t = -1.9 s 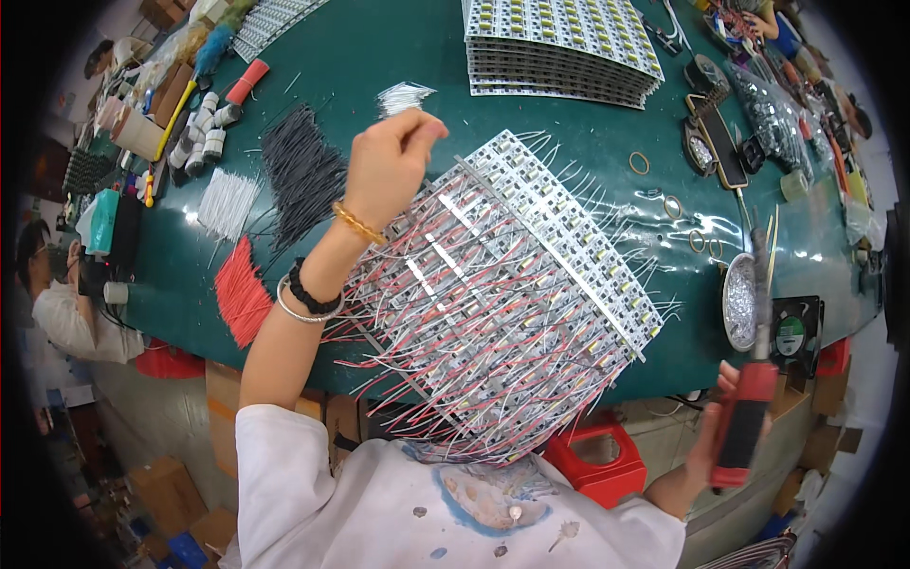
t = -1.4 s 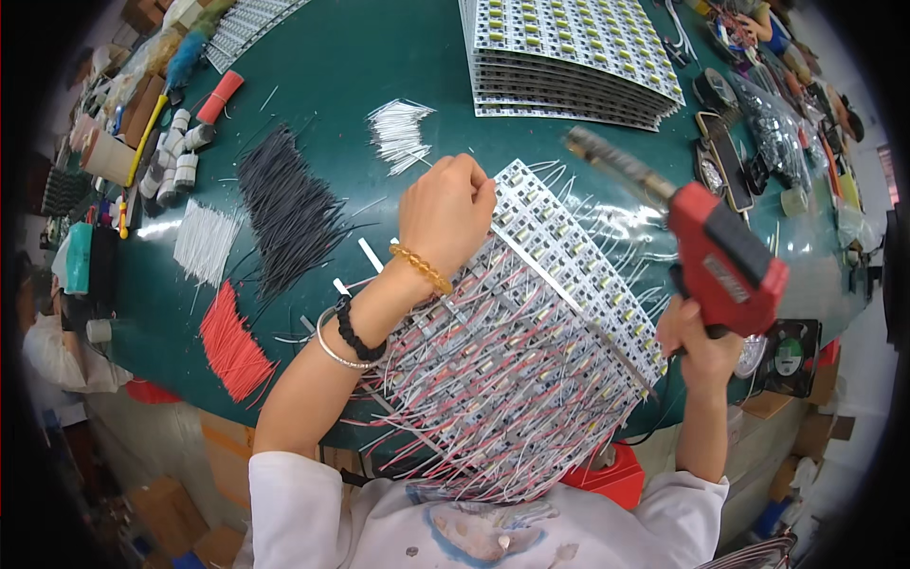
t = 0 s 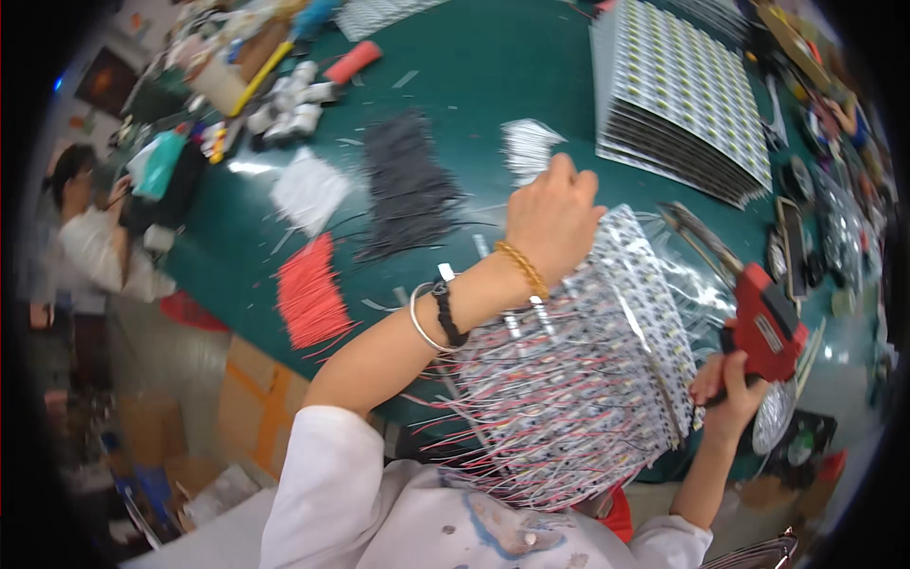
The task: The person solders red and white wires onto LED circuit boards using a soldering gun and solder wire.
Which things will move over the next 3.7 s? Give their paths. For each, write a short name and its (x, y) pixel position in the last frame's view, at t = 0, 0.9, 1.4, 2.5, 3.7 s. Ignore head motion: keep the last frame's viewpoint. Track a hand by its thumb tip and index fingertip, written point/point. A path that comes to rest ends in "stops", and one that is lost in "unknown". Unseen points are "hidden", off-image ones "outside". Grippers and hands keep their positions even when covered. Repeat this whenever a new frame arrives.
red soldering gun: (759, 313) (762, 321) (757, 321) (735, 336) (721, 335)
small bunch of black wires: hidden hidden (393, 135) (594, 238) hidden
left hand: (591, 208)/(584, 193) (405, 169)/(402, 159) (401, 155)/(400, 149) (602, 240)/(587, 242) unknown
right hand: (739, 348)/(729, 321) (732, 356)/(735, 324) (730, 356)/(732, 323) (717, 368)/(710, 342) (702, 367)/(698, 352)

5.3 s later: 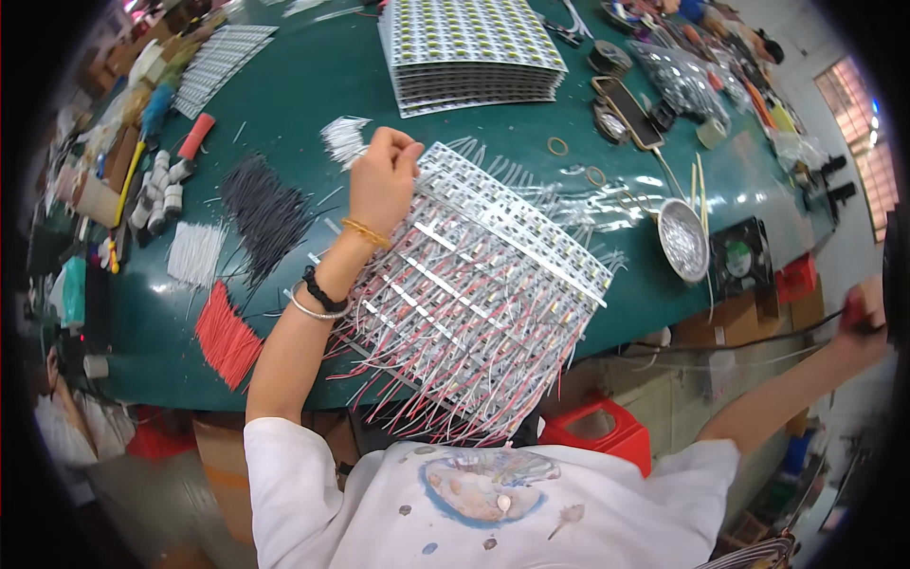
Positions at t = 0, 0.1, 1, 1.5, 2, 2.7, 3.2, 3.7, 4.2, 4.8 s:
red soldering gun: (874, 306) (852, 262) (594, 205) (597, 207) (597, 211) (606, 212) (592, 210) (603, 215) (637, 213) (614, 223)
small bunch of black wires: hidden hidden (445, 187) (439, 199) (439, 199) (439, 198) (439, 197) (439, 196) (433, 177) (454, 210)
left hand: (417, 148)/(411, 152) (430, 153)/(422, 157) (446, 186)/(437, 198) (450, 189)/(437, 198) (450, 190)/(437, 199) (448, 190)/(437, 202) (448, 190)/(436, 200) (449, 188)/(438, 201) (446, 179)/(433, 188) (464, 201)/(453, 212)
right hand: (881, 292)/(868, 243) (841, 285)/(820, 246) (594, 239)/(588, 251) (597, 237)/(584, 238) (588, 249)/(585, 253) (596, 248)/(588, 235) (590, 241)/(581, 239) (590, 258)/(587, 238) (635, 243)/(616, 231) (618, 254)/(601, 249)

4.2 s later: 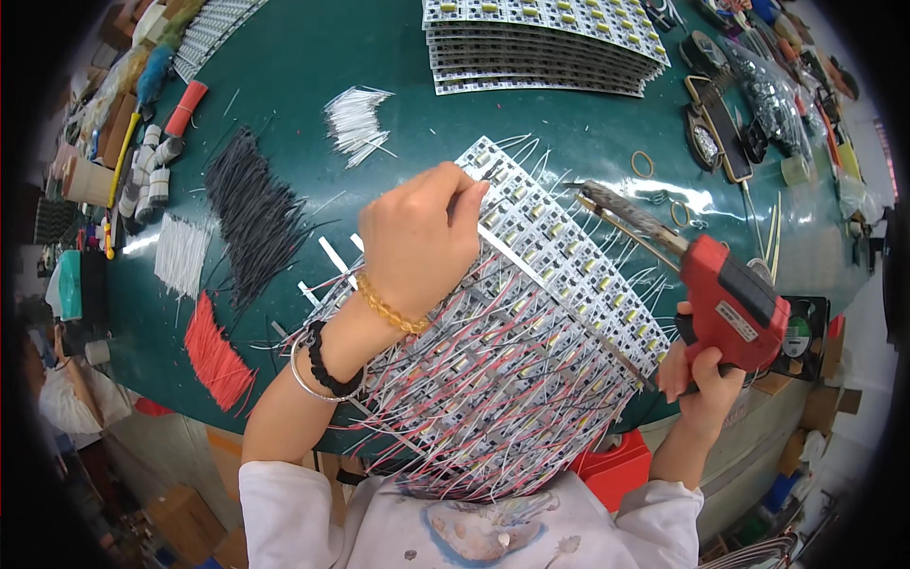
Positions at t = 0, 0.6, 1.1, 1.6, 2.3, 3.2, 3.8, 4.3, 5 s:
red soldering gun: (722, 296) (691, 297) (689, 302) (678, 298) (785, 452) (708, 335) (706, 327) (694, 337) (738, 362)
small bunch of black wires: (469, 191) (494, 238) (491, 240) (489, 237) hidden (507, 261) (496, 248) (505, 254) (499, 278)
left hand: (488, 196)/(469, 204) (508, 227)/(492, 239) (508, 228)/(490, 238) (507, 227)/(489, 236) (493, 223)/(473, 231) (527, 253)/(514, 256) (519, 238)/(508, 241) (520, 244)/(508, 249) (526, 241)/(527, 244)
right hand: (712, 346)/(688, 300) (688, 352)/(664, 317) (668, 359)/(661, 319) (650, 355)/(658, 311) (746, 477)/(762, 412) (698, 395)/(681, 333) (704, 381)/(674, 335) (664, 396)/(669, 348) (723, 419)/(701, 355)

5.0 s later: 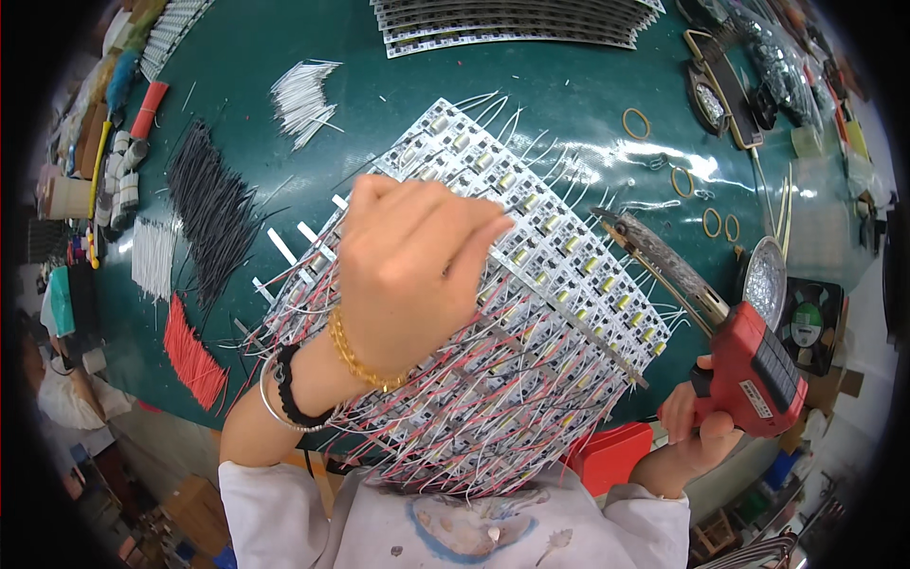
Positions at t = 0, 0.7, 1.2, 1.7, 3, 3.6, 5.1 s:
red soldering gun: (746, 361) (700, 354) (712, 363) (736, 387) (705, 382) (700, 385) (694, 411)
small bunch of black wires: (455, 265) (496, 255) (492, 256) (380, 267) (518, 262) (517, 263) (544, 289)
left hand: (488, 218)/(487, 222) (512, 243)/(496, 255) (510, 244)/(495, 254) (433, 253)/(414, 258) (536, 253)/(515, 264) (532, 253)/(514, 265) (547, 275)/(548, 274)
right hand: (724, 431)/(704, 347) (681, 416)/(667, 364) (699, 424)/(675, 354) (713, 442)/(698, 365) (685, 446)/(670, 374) (663, 429)/(664, 380) (675, 467)/(661, 402)

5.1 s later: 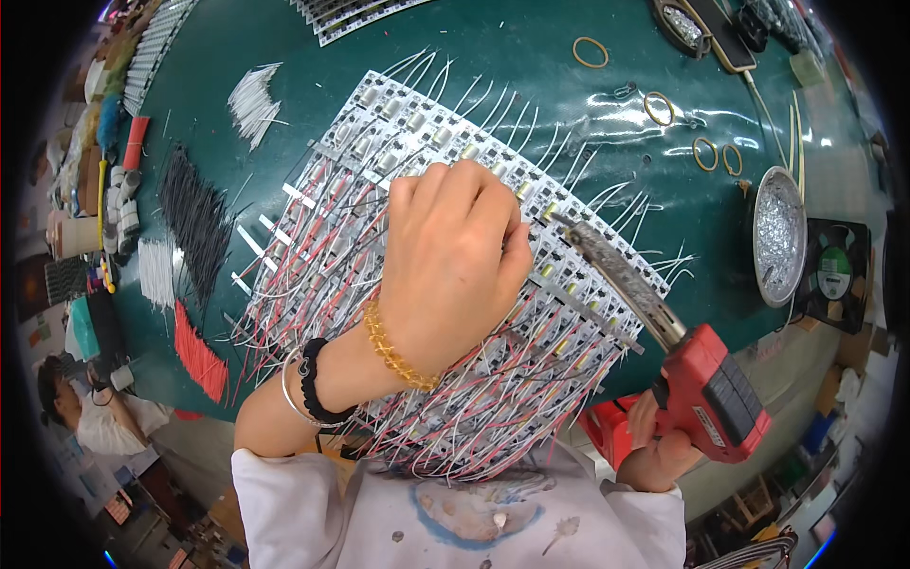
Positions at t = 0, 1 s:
right hand: (681, 451)/(669, 371) (674, 421)/(666, 366)

